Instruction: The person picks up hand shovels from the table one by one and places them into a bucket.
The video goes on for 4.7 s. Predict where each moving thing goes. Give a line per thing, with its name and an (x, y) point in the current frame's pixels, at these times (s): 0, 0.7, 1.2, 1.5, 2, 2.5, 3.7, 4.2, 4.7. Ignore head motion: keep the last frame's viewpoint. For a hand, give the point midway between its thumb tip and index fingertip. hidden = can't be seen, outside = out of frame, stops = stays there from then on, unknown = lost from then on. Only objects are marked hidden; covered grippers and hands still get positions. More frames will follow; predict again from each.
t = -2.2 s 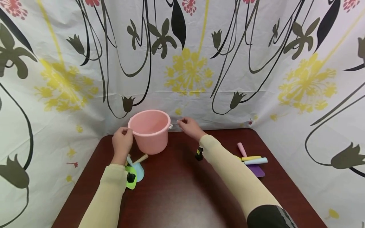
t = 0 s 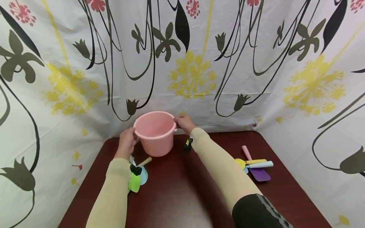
pink plastic bucket: (156, 133) (171, 136) (180, 144) (183, 147) (187, 153) stops
left hand: (139, 128) (152, 129) (162, 135) (165, 138) (169, 145) stops
right hand: (176, 120) (193, 123) (204, 131) (208, 135) (213, 141) (213, 141) (236, 144) (259, 150) (266, 159)

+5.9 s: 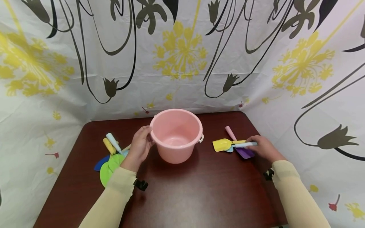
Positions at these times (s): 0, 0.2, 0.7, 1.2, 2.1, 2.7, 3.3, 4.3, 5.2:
light blue hand shovel: (237, 146) (237, 146) (238, 147) (234, 149) (235, 150) (236, 152) (235, 154) (211, 131) (185, 124)
right hand: (249, 146) (249, 145) (250, 147) (247, 150) (251, 151) (254, 151) (255, 153) (253, 132) (231, 122)

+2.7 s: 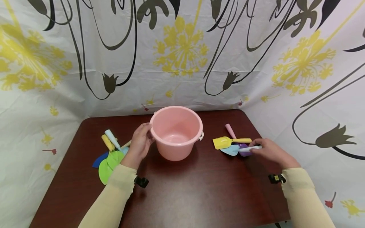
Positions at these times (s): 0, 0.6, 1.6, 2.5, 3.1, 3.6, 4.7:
light blue hand shovel: (241, 150) (243, 151) (235, 130) (214, 122) (201, 121) (187, 126) (173, 127)
right hand: (253, 149) (255, 151) (253, 130) (231, 119) (214, 117) (198, 120) (179, 122)

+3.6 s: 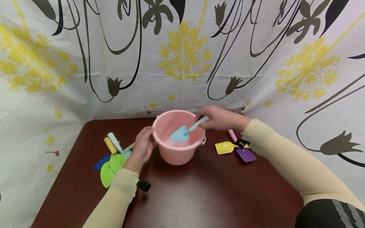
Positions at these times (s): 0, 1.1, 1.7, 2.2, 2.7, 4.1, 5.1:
light blue hand shovel: (190, 130) (175, 131) (172, 134) (172, 135) (177, 138) (182, 140) (182, 140)
right hand: (201, 125) (181, 126) (176, 129) (176, 132) (183, 134) (184, 127) (221, 121)

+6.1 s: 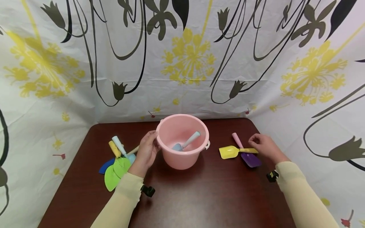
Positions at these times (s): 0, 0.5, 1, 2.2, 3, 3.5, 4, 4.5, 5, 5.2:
yellow hand shovel: (239, 150) (239, 150) (238, 149) (240, 149) (241, 147) (239, 146) (239, 146) (238, 143) (235, 144) (235, 144)
right hand: (252, 142) (258, 149) (253, 149) (252, 153) (253, 151) (252, 149) (250, 147) (249, 142) (249, 138) (250, 136)

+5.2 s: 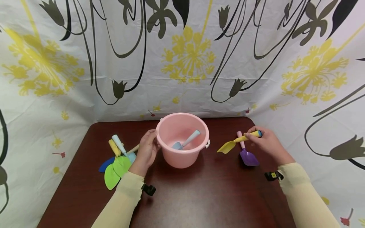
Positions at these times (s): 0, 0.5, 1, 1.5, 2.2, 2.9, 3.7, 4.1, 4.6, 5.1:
yellow hand shovel: (237, 140) (239, 138) (237, 137) (225, 128) (201, 115) (186, 128) (181, 137) (182, 139) stops
right hand: (250, 135) (253, 129) (250, 124) (241, 113) (211, 100) (192, 113) (182, 126) (182, 132) stops

